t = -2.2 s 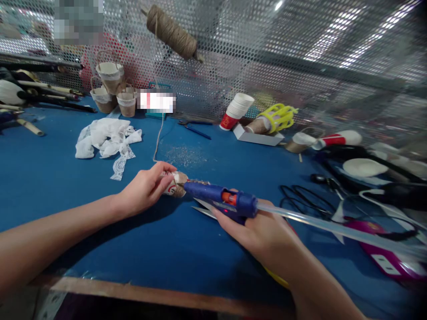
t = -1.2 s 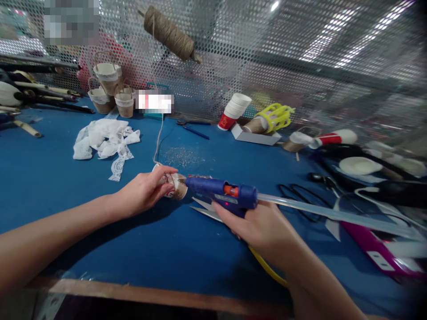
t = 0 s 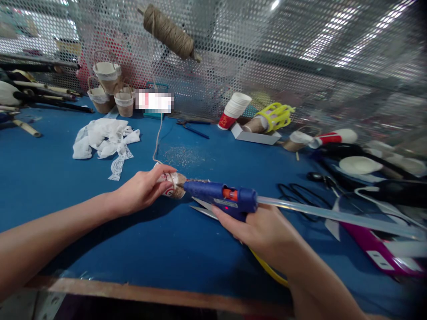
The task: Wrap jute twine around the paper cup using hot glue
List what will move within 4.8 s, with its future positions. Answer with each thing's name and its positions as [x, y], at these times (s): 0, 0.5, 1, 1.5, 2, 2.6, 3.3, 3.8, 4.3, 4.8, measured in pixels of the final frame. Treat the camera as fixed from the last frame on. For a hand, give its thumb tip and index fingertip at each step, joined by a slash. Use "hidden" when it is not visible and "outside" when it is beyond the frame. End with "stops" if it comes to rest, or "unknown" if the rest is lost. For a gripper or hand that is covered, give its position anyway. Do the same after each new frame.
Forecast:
paper cup partly wrapped in jute twine: [171, 183] [171, 183] [171, 183] [172, 183] [171, 183] [171, 182] [172, 185] [173, 182] [177, 191] [183, 208]
blue hot glue gun: [225, 196] [226, 196] [226, 188] [226, 187] [226, 195] [225, 196] [226, 186] [235, 162] [225, 172] [228, 170]
left hand: [168, 182]/[174, 173] [168, 183]/[173, 174] [168, 187]/[177, 175] [168, 185]/[176, 175] [168, 181]/[173, 172] [169, 181]/[173, 171] [169, 188]/[177, 178] [168, 187]/[178, 171] [172, 203]/[187, 192] [177, 222]/[195, 218]
right hand: [217, 205]/[212, 208] [217, 206]/[214, 212] [214, 197]/[225, 211] [212, 197]/[226, 212] [215, 204]/[216, 212] [214, 206]/[215, 213] [212, 196]/[229, 213] [221, 170]/[225, 177] [217, 169]/[228, 180] [181, 191]/[182, 192]

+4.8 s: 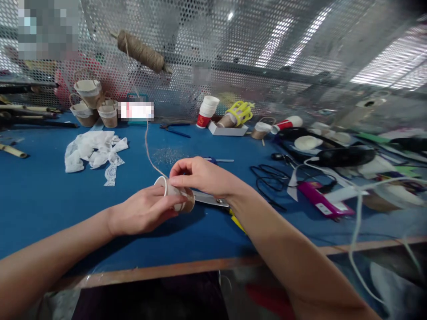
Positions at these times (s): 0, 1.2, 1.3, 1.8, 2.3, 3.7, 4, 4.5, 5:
paper cup partly wrapped in jute twine: [175, 196] [175, 200] [175, 200] [177, 198] [174, 202] [161, 180] [160, 175] stops
strand of jute twine: [147, 151] [166, 149] [165, 149] [161, 151] [159, 151] [148, 145] [149, 142] [149, 141] [149, 138]
left hand: [173, 208]/[186, 201] [171, 204]/[179, 185] [170, 205]/[180, 187] [172, 211]/[185, 197] [169, 204]/[179, 186] [165, 173]/[160, 159] [167, 177]/[157, 156] [167, 182]/[160, 158] [164, 176]/[157, 154]
right hand: [172, 181]/[173, 183] [181, 172]/[181, 170] [180, 174]/[181, 171] [178, 180]/[177, 178] [175, 182]/[174, 180] [176, 180]/[181, 184] [177, 181]/[180, 183] [175, 186]/[179, 188] [177, 185]/[180, 188]

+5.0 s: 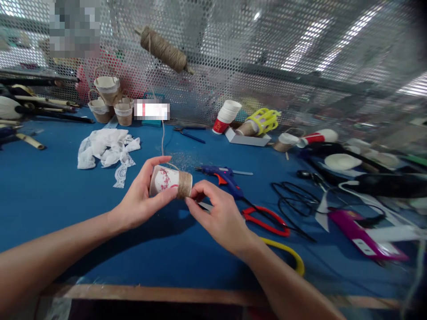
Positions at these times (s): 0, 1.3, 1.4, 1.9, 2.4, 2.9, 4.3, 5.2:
blue hot glue gun: [222, 174] [222, 174] [222, 174] [222, 174] [242, 151] [229, 190] [224, 199] [222, 191]
left hand: [176, 187]/[170, 160] [175, 188]/[177, 176] [175, 188]/[176, 177] [174, 189]/[174, 179] [174, 188]/[173, 177] [173, 188]/[172, 176] [172, 188]/[174, 177] [172, 191]/[176, 179]
right hand: [189, 197]/[192, 201] [193, 190]/[190, 183] [192, 190]/[190, 183] [228, 179]/[233, 181] [227, 169]/[229, 169] [215, 201]/[225, 212] [216, 203]/[222, 214] [216, 196]/[214, 202]

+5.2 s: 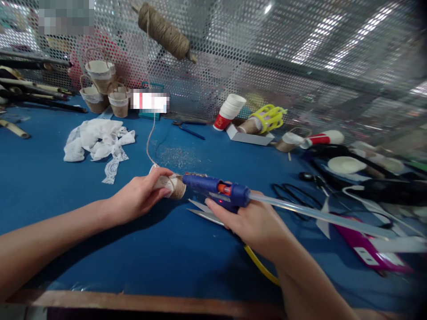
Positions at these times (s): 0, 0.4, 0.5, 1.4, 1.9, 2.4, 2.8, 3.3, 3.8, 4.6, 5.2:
blue hot glue gun: [220, 191] [220, 194] [220, 195] [221, 202] [221, 202] [221, 195] [221, 191] [223, 193] [224, 197] [223, 191] [223, 196]
right hand: [213, 197]/[210, 203] [211, 199]/[215, 208] [211, 200]/[215, 210] [214, 207]/[216, 220] [214, 207]/[212, 220] unknown

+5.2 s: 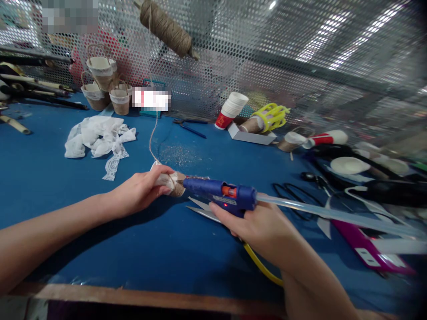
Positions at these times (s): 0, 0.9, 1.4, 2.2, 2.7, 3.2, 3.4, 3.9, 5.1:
paper cup partly wrapped in jute twine: [170, 181] [169, 181] [170, 181] [170, 181] [172, 181] [178, 194] [179, 200] [175, 201] [181, 206]
blue hot glue gun: [224, 194] [224, 194] [222, 200] [229, 180] [230, 162] [221, 169] stops
strand of jute twine: [151, 139] [151, 139] [151, 139] [151, 139] [151, 139] [151, 139] [159, 136] [184, 132] [189, 140]
left hand: [166, 184]/[171, 174] [166, 183]/[171, 174] [165, 182]/[171, 174] [166, 186]/[171, 175] [170, 196]/[180, 184] [174, 212]/[185, 201] [175, 219]/[189, 214] [173, 202]/[177, 188] [172, 219]/[183, 209]
right hand: [214, 200]/[214, 208] [214, 201]/[213, 209] [216, 206]/[212, 212] [212, 193]/[227, 210] [220, 165]/[220, 177] [206, 167]/[203, 174] [171, 178]/[162, 186] [196, 184]/[191, 182] [192, 186]/[199, 194]

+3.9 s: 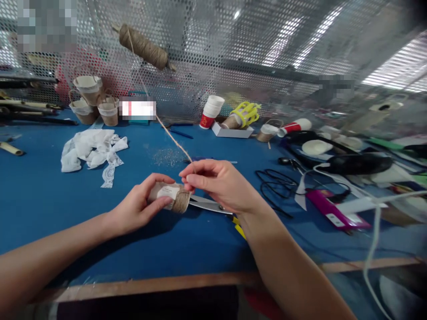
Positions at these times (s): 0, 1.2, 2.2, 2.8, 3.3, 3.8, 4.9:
paper cup partly wrapped in jute twine: [170, 196] [176, 199] [170, 196] [171, 199] [171, 200] [164, 190] [166, 185]
strand of jute twine: [171, 136] [176, 142] [173, 144] [172, 144] [171, 145] [152, 146] [156, 144]
left hand: [169, 197]/[171, 185] [169, 212]/[177, 202] [171, 193]/[173, 181] [173, 195]/[174, 184] [174, 193]/[173, 183] [166, 183]/[165, 173] [167, 187]/[167, 174]
right hand: [185, 178]/[181, 177] [183, 181]/[190, 187] [178, 180]/[185, 186] [180, 179]/[187, 187] [178, 180]/[185, 187] [174, 189]/[178, 178] [186, 171]/[187, 178]

